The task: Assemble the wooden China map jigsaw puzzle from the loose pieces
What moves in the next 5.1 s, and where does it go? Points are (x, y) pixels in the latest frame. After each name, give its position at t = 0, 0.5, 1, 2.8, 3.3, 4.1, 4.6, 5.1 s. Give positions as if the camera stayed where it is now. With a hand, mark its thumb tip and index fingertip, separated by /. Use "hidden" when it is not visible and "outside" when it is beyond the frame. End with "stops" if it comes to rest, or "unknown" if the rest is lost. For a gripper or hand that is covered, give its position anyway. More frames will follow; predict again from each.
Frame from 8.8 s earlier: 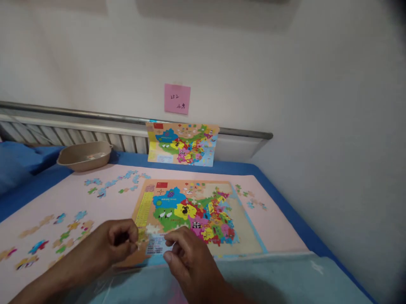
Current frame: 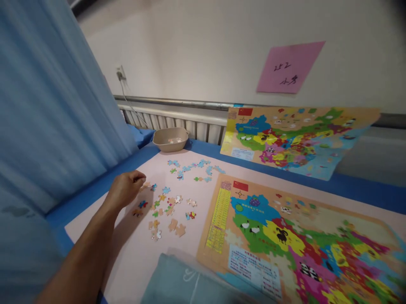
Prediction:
tan puzzle piece with green tip: (192, 203) (194, 204) (205, 220) hidden hidden (192, 251) stops
left hand: (146, 179)/(148, 181) (188, 201)/(190, 207) (204, 216)/(199, 210) (130, 178)/(133, 180) (151, 199)/(155, 203) (153, 210)/(157, 212) (148, 223)/(153, 224) (151, 235)/(156, 235)

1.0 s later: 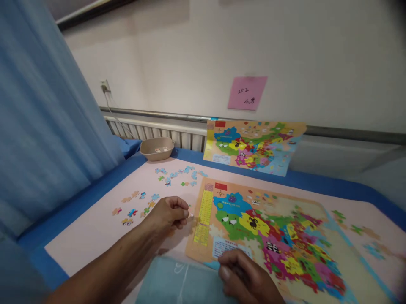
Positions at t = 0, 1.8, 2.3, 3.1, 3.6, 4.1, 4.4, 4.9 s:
tan puzzle piece with green tip: (191, 217) hidden hidden (181, 244) stops
tan and white puzzle piece: (148, 238) (148, 238) (148, 238) (148, 238) (148, 238) (149, 239) (158, 241) (176, 235)
left hand: (190, 212)/(186, 208) (119, 187)/(121, 189) (141, 205)/(145, 208) (143, 215)/(147, 216) (138, 228)/(143, 228) (143, 238)/(148, 237) (156, 239)/(151, 242) (177, 231)/(173, 231)

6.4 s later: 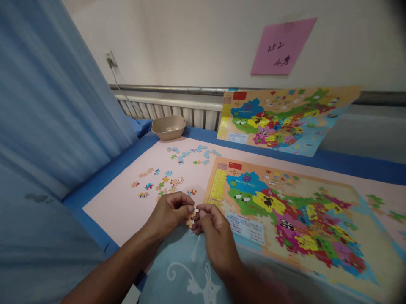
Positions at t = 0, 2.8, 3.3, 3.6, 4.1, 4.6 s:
right hand: (198, 210)/(195, 209) (197, 209)/(201, 216) stops

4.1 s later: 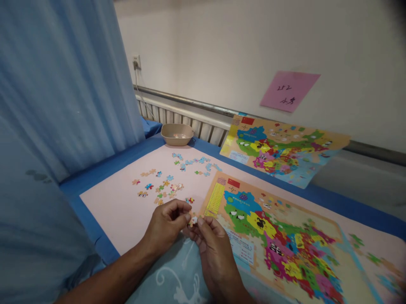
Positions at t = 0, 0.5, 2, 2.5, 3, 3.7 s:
tan and white puzzle piece: (192, 216) (191, 216) (185, 210) (160, 189) hidden hidden
left hand: (191, 215)/(191, 210) (191, 214)/(190, 210) (184, 206)/(186, 205) (159, 189)/(159, 189) (135, 184)/(138, 182) (151, 189)/(154, 194)
right hand: (198, 215)/(197, 221) (199, 216)/(197, 222) (195, 218)/(194, 230) stops

